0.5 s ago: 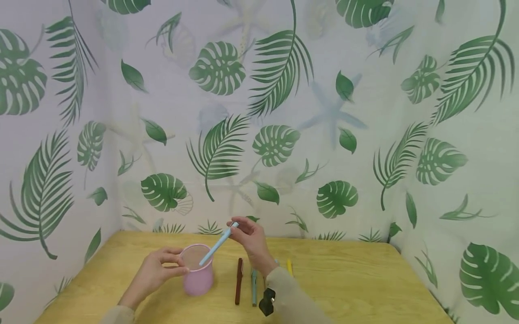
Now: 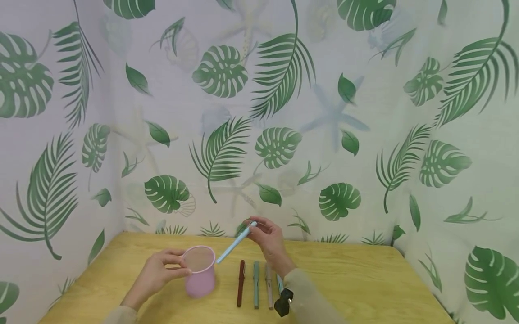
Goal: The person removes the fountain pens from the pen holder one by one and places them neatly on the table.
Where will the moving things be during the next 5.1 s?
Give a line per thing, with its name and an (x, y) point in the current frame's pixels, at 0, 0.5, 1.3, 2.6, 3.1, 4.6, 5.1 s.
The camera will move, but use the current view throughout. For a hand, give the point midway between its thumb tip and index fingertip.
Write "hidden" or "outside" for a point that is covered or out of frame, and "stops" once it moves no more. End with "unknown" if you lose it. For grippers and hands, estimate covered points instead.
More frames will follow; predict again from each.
light blue fountain pen: (237, 242) (253, 252) (256, 253) (274, 260) (284, 261) (306, 285) (309, 286)
right hand: (258, 218) (269, 223) (272, 223) (282, 225) (290, 229) (306, 250) (308, 253)

